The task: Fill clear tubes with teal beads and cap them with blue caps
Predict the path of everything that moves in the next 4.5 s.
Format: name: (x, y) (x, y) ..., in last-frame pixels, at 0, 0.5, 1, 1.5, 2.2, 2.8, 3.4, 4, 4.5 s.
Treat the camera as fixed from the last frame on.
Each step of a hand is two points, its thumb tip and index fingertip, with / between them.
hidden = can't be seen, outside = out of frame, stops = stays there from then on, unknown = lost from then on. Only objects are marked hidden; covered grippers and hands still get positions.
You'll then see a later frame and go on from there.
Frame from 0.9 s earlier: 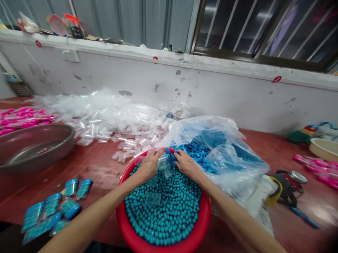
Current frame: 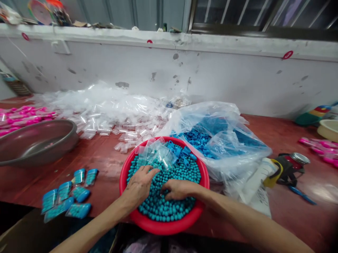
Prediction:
clear plastic tube: (160, 188) (165, 193) (162, 185) (165, 181) (164, 186) (161, 186) stops
left hand: (150, 176)/(159, 172) (155, 184)/(162, 176) (155, 181)/(160, 176) (168, 181)/(169, 179) (169, 181)/(169, 181) (167, 180)/(167, 179) (165, 178)/(165, 178) (168, 181)/(168, 175) (166, 180)/(166, 174)
right hand: (168, 202)/(162, 201) (167, 189)/(168, 192) (169, 175)/(169, 180) (169, 178)/(166, 170) (185, 162)/(183, 159) (184, 173)/(183, 172) (182, 176)/(177, 177) (172, 179)/(165, 185) (169, 186)/(163, 187)

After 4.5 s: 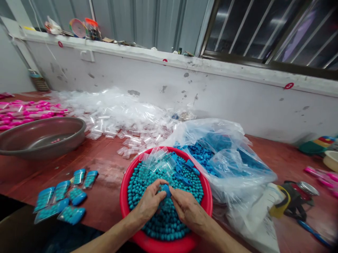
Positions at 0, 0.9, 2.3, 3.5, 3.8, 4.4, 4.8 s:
clear plastic tube: (164, 200) (163, 199) (94, 190) stops
blue cap: (165, 190) (164, 186) (97, 182) stops
left hand: (169, 191)/(169, 185) (167, 189)/(168, 184) (153, 194)/(163, 188) (173, 197)/(170, 198) (172, 193)/(169, 195) (172, 196)/(171, 193) (172, 196)/(171, 192)
right hand: (172, 198)/(165, 198) (156, 207)/(161, 182) (178, 202)/(175, 201) (183, 183)/(183, 181) (182, 178)/(182, 176) (187, 185)/(185, 188) (175, 194)/(169, 185)

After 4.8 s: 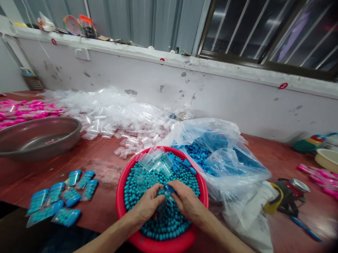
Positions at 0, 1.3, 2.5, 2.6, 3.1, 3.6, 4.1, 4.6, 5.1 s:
clear plastic tube: (162, 199) (162, 201) (164, 201) (164, 201) (166, 207) (102, 189) (79, 197) stops
blue cap: (169, 189) (166, 192) (164, 190) (164, 190) (165, 192) (107, 182) (79, 190) stops
left hand: (169, 195)/(167, 192) (167, 195)/(168, 187) (167, 196)/(169, 181) (168, 196)/(170, 182) (171, 195)/(173, 189) (111, 179)/(110, 167) (154, 191)/(160, 187) (156, 182)/(163, 178) (167, 192)/(171, 187)
right hand: (172, 194)/(165, 184) (171, 197)/(168, 204) (157, 219)/(165, 176) (158, 216)/(166, 175) (158, 218)/(164, 182) (170, 197)/(169, 186) (171, 200)/(165, 185) (171, 204)/(168, 199) (165, 197)/(165, 181)

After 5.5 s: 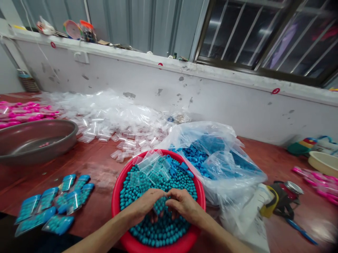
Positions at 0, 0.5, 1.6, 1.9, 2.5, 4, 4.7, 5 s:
clear plastic tube: (160, 205) (158, 201) (157, 200) (158, 199) (159, 199) (160, 200) (157, 202) (155, 194)
blue cap: hidden hidden hidden (162, 188) (163, 189) (161, 190) (156, 189) (155, 182)
left hand: (167, 190)/(170, 204) (165, 195)/(164, 193) (162, 193)/(162, 191) (163, 192)/(162, 189) (165, 193)/(166, 186) (164, 192)/(165, 186) (162, 191)/(164, 190) (155, 185)/(157, 181)
right hand: (166, 203)/(164, 202) (174, 177)/(174, 173) (174, 191)/(173, 193) (167, 189)/(164, 190) (166, 189)/(165, 188) (168, 188)/(167, 181) (150, 214)/(155, 184) (153, 209)/(158, 172)

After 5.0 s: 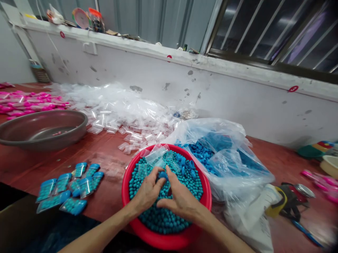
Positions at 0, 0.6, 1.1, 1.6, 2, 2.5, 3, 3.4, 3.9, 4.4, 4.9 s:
clear plastic tube: (163, 186) (102, 186) stops
blue cap: (163, 175) (106, 179) stops
blue cap: hidden hidden hidden hidden hidden hidden (172, 178) (172, 179) (170, 177) (166, 180) (167, 182)
left hand: (163, 177)/(165, 174) (144, 178)/(149, 170) (157, 194)/(165, 187) (169, 186)/(173, 184) (172, 194)/(170, 189) (169, 188)/(166, 186) (169, 184)/(167, 180) (170, 183)/(168, 181) (170, 183)/(169, 181) (169, 183)/(169, 177) (169, 183)/(169, 178)
right hand: (160, 200)/(166, 166) (174, 194)/(172, 189) (170, 205)/(168, 198) (167, 188)/(164, 177) (171, 196)/(165, 192) (180, 169)/(179, 159) (174, 180)/(169, 173) (175, 185)/(169, 177) (175, 184)/(168, 178) (175, 187)/(165, 182) (175, 182)/(175, 178)

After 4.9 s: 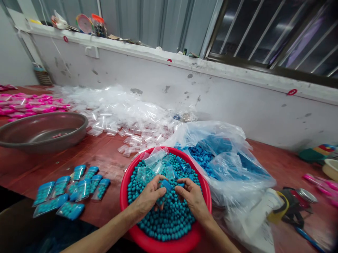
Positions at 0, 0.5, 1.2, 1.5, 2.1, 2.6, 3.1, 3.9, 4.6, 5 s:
clear plastic tube: (163, 195) (165, 196) (115, 169) (100, 165) (107, 153) stops
blue cap: (166, 186) (165, 184) (121, 165) (101, 160) (113, 153) stops
clear plastic tube: (170, 173) (170, 173) (170, 173) (169, 176) (167, 184) (166, 192) (164, 196) (163, 192) stops
left hand: (168, 187)/(168, 182) (168, 189)/(170, 180) (122, 168)/(122, 159) (122, 170)/(124, 162) (156, 184)/(163, 180) (169, 189)/(169, 187) (172, 190)/(166, 194) (169, 188)/(168, 185) (170, 189)/(169, 182) (170, 189)/(169, 177)
right hand: (175, 186)/(175, 181) (156, 211)/(165, 178) (170, 178)/(174, 164) (169, 176)/(170, 164) (165, 203)/(164, 198) (169, 195)/(167, 183) (175, 200)/(176, 199) (172, 184)/(168, 179) (172, 184)/(167, 183) (172, 183)/(166, 186)

